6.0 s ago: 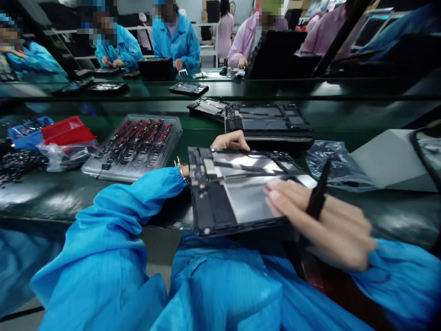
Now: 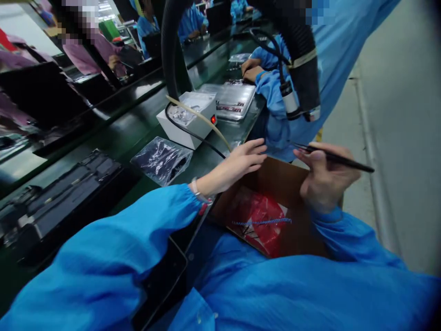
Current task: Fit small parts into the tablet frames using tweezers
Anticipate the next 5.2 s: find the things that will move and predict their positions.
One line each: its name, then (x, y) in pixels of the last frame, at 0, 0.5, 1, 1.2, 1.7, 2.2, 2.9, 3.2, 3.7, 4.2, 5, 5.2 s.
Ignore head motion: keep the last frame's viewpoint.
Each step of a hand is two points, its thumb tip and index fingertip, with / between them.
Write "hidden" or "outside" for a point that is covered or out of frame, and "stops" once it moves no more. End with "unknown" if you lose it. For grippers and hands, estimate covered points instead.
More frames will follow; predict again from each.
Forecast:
black tweezers: (332, 156) (318, 136) (78, 225) (64, 247) (78, 251) (77, 253) (74, 254) (80, 236) hidden hidden outside outside
left hand: (263, 160)/(265, 139) (240, 182)/(243, 146) (77, 287)/(92, 264) (72, 306)/(93, 277) (75, 316)/(93, 279) (72, 316)/(92, 282) (74, 316)/(93, 281) (56, 329)/(77, 287) outside outside outside outside
right hand: (316, 150)/(318, 147) (331, 145)/(327, 146) (65, 240)/(78, 238) (55, 267)/(68, 262) (76, 270)/(83, 268) (74, 272)/(81, 270) (68, 276)/(81, 268) (76, 259)/(88, 252) unknown

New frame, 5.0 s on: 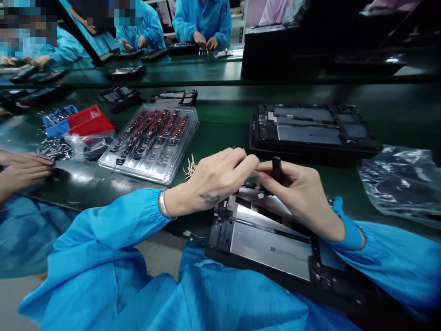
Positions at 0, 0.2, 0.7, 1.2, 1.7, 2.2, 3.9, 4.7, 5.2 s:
black tweezers: (277, 169) (280, 169) (274, 181) (277, 166) (299, 158) (328, 145) (318, 176) (297, 172) (325, 213)
thin black flex cable: (258, 179) (258, 180) (260, 181) (254, 163) (269, 155) (287, 145) (262, 192) (275, 171) (283, 201)
tan adhesive backing strip: hidden (257, 156) (262, 162) (194, 168) hidden hidden hidden hidden hidden
left hand: (256, 170)/(246, 170) (252, 173)/(246, 173) (251, 176)/(243, 183) (178, 166)/(189, 165) (276, 151)/(266, 164) (291, 157)/(284, 141) (221, 219)/(221, 206) (282, 154)/(288, 163) (252, 191)/(259, 183)
right hand: (257, 174)/(249, 172) (258, 174)/(251, 174) (258, 181)/(253, 185) (255, 170)/(256, 172) (273, 160)/(268, 163) (291, 148)/(291, 159) (286, 174)/(286, 182) (271, 170)/(271, 176) (313, 210)/(306, 214)

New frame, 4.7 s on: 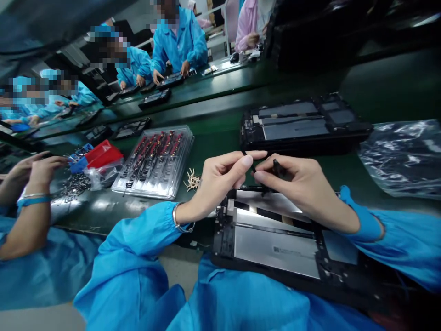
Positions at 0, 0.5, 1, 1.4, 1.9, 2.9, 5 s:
black tablet frame with screen: (302, 120) (302, 120) (302, 120) (302, 120) (302, 120) (302, 120) (360, 133)
black tweezers: (278, 169) (321, 205) (320, 197) (318, 196) (320, 195) (309, 197) hidden
thin black flex cable: (256, 173) (277, 199) (283, 197) (284, 196) (285, 196) (285, 196) hidden
left hand: (254, 157)/(266, 163) (245, 194)/(252, 185) (263, 206)/(268, 198) (265, 206)/(270, 201) (260, 202)/(269, 200) (265, 201)/(276, 195) (288, 161)/(265, 168)
right hand: (254, 172)/(256, 177) (309, 203)/(304, 208) (307, 198)/(305, 201) (304, 198)/(308, 203) (302, 198)/(308, 203) (306, 198)/(312, 203) unknown

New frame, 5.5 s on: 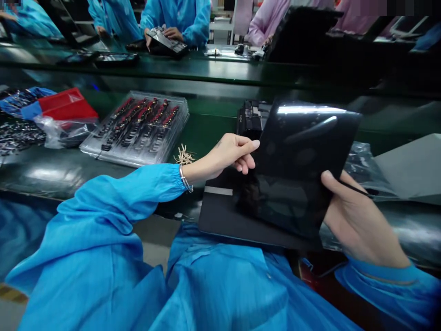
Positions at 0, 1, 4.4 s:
black tablet frame with screen: (300, 170) (367, 77) (239, 189)
black tweezers: (353, 188) outside outside
left hand: (267, 140)/(251, 157) (272, 131)/(262, 125) (213, 184)/(222, 139)
right hand: (322, 167)/(318, 161) (328, 186)/(340, 165) outside

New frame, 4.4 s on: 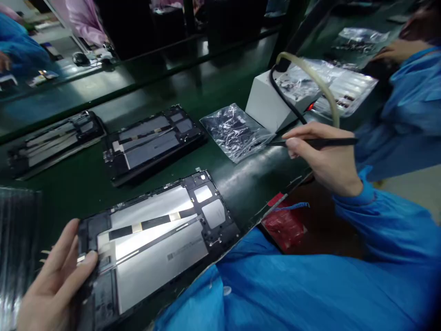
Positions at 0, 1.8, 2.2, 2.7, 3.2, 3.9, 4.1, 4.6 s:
black tablet frame with screen: (155, 244) (193, 235) stops
black tweezers: (314, 143) (316, 151) outside outside (190, 165) (161, 184) stops
right hand: (283, 140)/(283, 140) (295, 153)/(292, 150) outside outside (164, 185)/(168, 179) (149, 198)/(159, 196) stops

